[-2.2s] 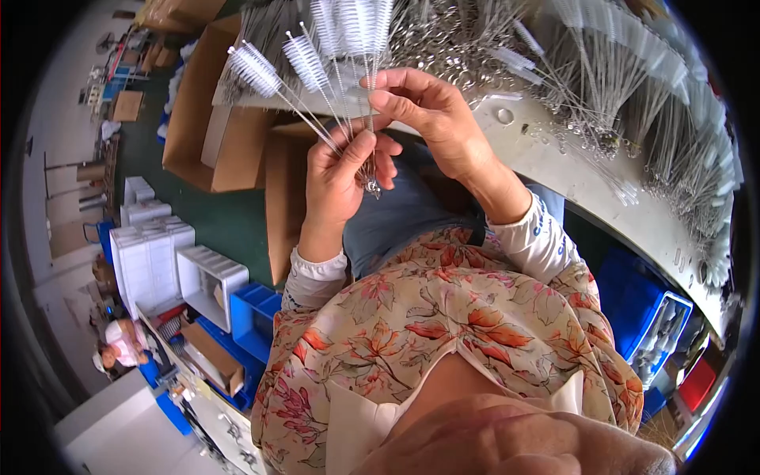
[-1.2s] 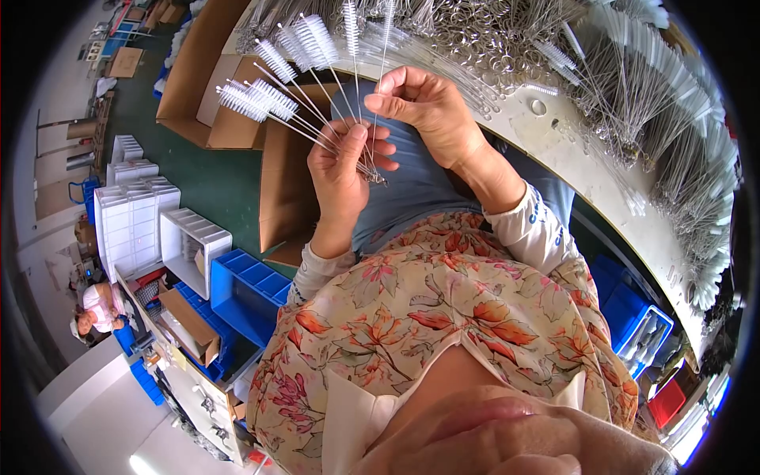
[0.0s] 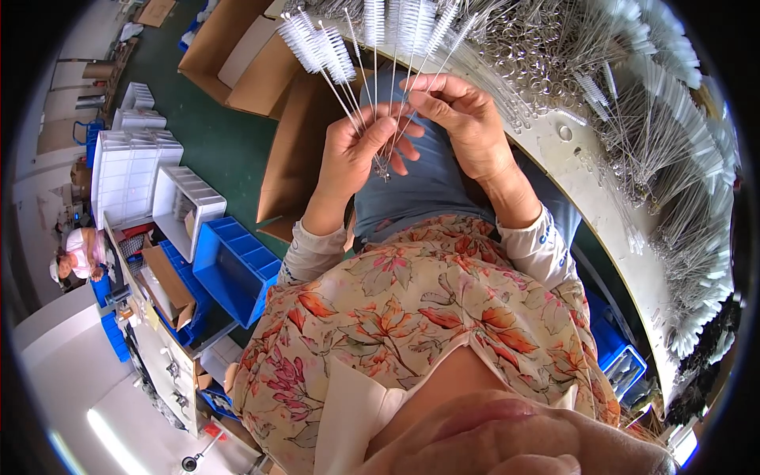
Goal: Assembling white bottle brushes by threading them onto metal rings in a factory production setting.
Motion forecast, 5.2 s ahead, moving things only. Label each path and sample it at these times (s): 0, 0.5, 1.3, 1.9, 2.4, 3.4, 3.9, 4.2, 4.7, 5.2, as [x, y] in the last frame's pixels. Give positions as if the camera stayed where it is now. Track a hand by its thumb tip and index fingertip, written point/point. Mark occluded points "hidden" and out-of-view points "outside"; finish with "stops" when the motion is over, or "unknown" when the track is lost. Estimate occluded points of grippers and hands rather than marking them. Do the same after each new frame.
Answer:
white bottle brush set on a metal ring: [378, 77] [324, 94] [286, 107] [236, 78] [258, 144] [399, 173] [433, 149] [437, 145] [470, 134] [461, 132]
left hand: [388, 118]/[406, 109] [349, 127]/[373, 110] [228, 129]/[241, 134] [185, 114]/[191, 116] [200, 122]/[204, 125] [336, 147]/[340, 148] [414, 143]/[409, 138] [428, 124]/[432, 110] [435, 99]/[439, 95] [449, 98]/[459, 87]
right hand: [416, 97]/[408, 84] [417, 106]/[409, 96] [434, 194]/[430, 179] [592, 174]/[595, 176] [602, 177]/[604, 177] [716, 238]/[718, 230] [453, 148]/[435, 140] [458, 139]/[449, 132] [480, 118]/[483, 88] [470, 140]/[473, 121]

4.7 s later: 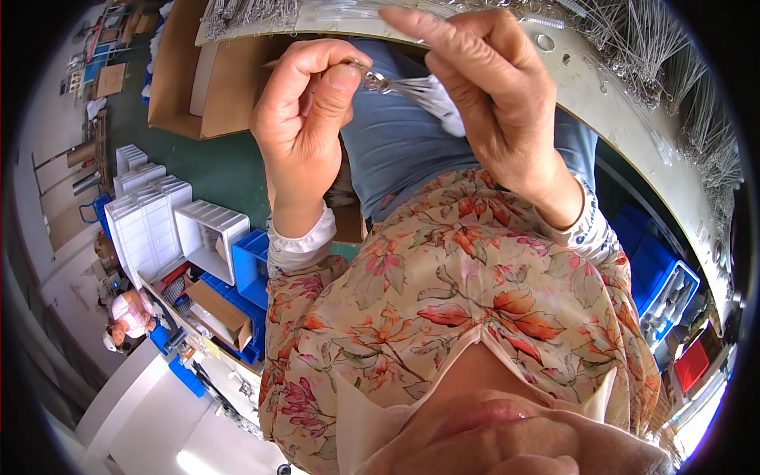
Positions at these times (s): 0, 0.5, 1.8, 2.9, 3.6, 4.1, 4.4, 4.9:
white bottle brush set on a metal ring: [413, 90] [398, 94] [441, 91] [540, 105] [601, 175] [623, 166] [586, 130] [292, 128]
left hand: [352, 69]/[359, 62] [368, 61]/[377, 43] [427, 80]/[427, 65] [376, 98]/[395, 108] [491, 108]/[485, 103] [515, 59]/[518, 54] [494, 53]/[496, 5] [303, 128]/[309, 106]
right hand: [419, 67]/[404, 31] [416, 98]/[402, 77] [453, 48]/[437, 57] [438, 122]/[426, 109] [507, 110]/[514, 99] [650, 110]/[624, 120] [674, 112]/[634, 128] [391, 61]/[374, 56]

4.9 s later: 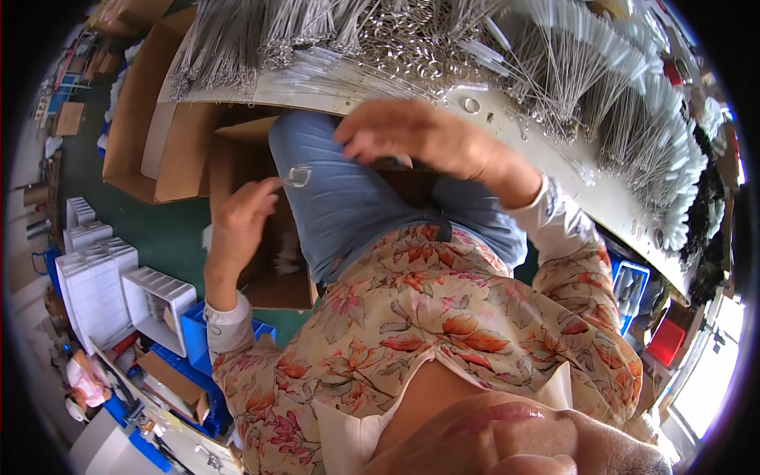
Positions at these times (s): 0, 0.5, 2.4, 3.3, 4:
white bottle brush set on a metal ring: [259, 199] [281, 269] hidden hidden hidden
white bottle brush set on a metal ring: hidden hidden [240, 190] [240, 212] [250, 222]
left hand: [268, 200]/[275, 179] [292, 252]/[289, 254] [218, 228]/[232, 167] [270, 225]/[278, 200] [256, 244]/[264, 216]
right hand: [361, 142]/[342, 135] outside [259, 148]/[256, 152] [307, 231]/[301, 227] [295, 253]/[289, 244]

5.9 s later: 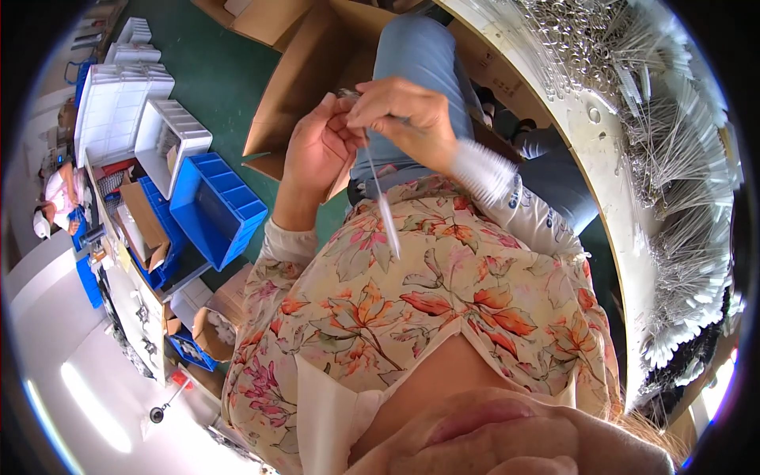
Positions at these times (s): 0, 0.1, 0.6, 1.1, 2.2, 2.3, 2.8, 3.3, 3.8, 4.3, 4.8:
white bottle brush set on a metal ring: [398, 154] [421, 172] [291, 44] [366, 84] [530, 103] [531, 108] [532, 96] [532, 76] [514, 74] [519, 77] [544, 101]
single thin wire brush: hidden hidden hidden hidden [597, 124] [562, 105] [572, 111] [569, 113] hidden hidden hidden
left hand: [327, 98]/[352, 104] [337, 94]/[363, 94] [228, 48]/[226, 54] [296, 77]/[285, 85] [528, 76]/[516, 71] [521, 80]/[509, 77] [518, 67]/[518, 59] [518, 63]/[524, 57] [510, 36]/[515, 33] [514, 29]/[519, 26] [512, 56]/[515, 49]
right hand: [366, 124]/[360, 120] [371, 135]/[363, 127] [548, 121]/[554, 111] [627, 168]/[635, 167] [593, 124]/[579, 95] [546, 92]/[528, 75] [541, 98]/[534, 83] [540, 99]/[530, 88] [555, 83]/[558, 45] [514, 99]/[535, 69] [534, 93]/[540, 77]

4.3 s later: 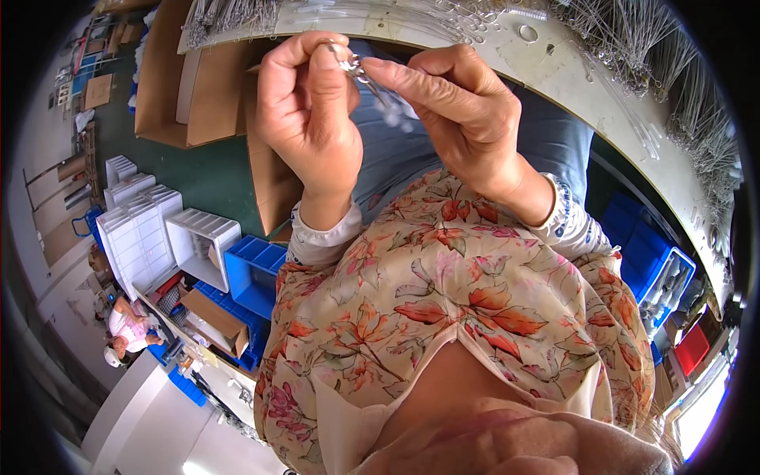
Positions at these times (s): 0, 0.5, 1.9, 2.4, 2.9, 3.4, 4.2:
white bottle brush set on a metal ring: [374, 90] [426, 86] [466, 110] [367, 120] [275, 135] [282, 178] hidden
left hand: [326, 53]/[332, 42] [370, 60]/[368, 51] [350, 159]/[362, 169] [382, 168]/[377, 163] [312, 148]/[290, 129] [296, 164]/[300, 163] [458, 69]/[455, 41]
right hand: [402, 103]/[376, 73] [401, 94]/[391, 74] [396, 159]/[362, 155] [336, 96]/[330, 91] [241, 112]/[238, 119] [355, 98]/[349, 106] [449, 82]/[439, 87]

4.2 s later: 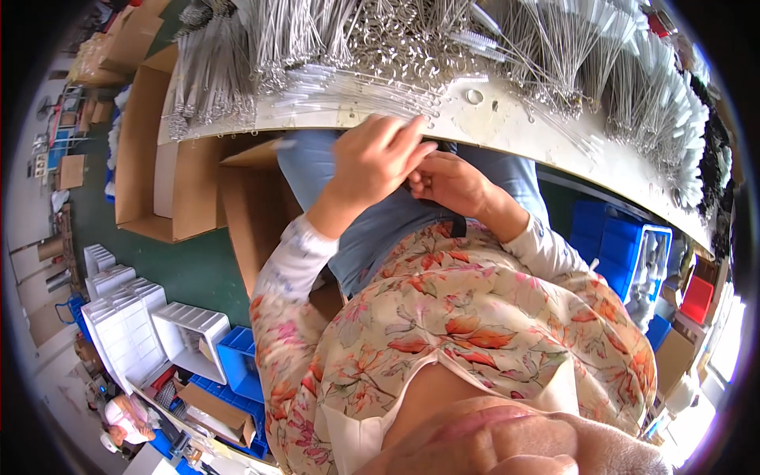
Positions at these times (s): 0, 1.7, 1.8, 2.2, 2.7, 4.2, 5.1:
white bottle brush set on a metal ring: hidden hidden hidden [278, 23] [291, 140] [289, 164] [244, 219]

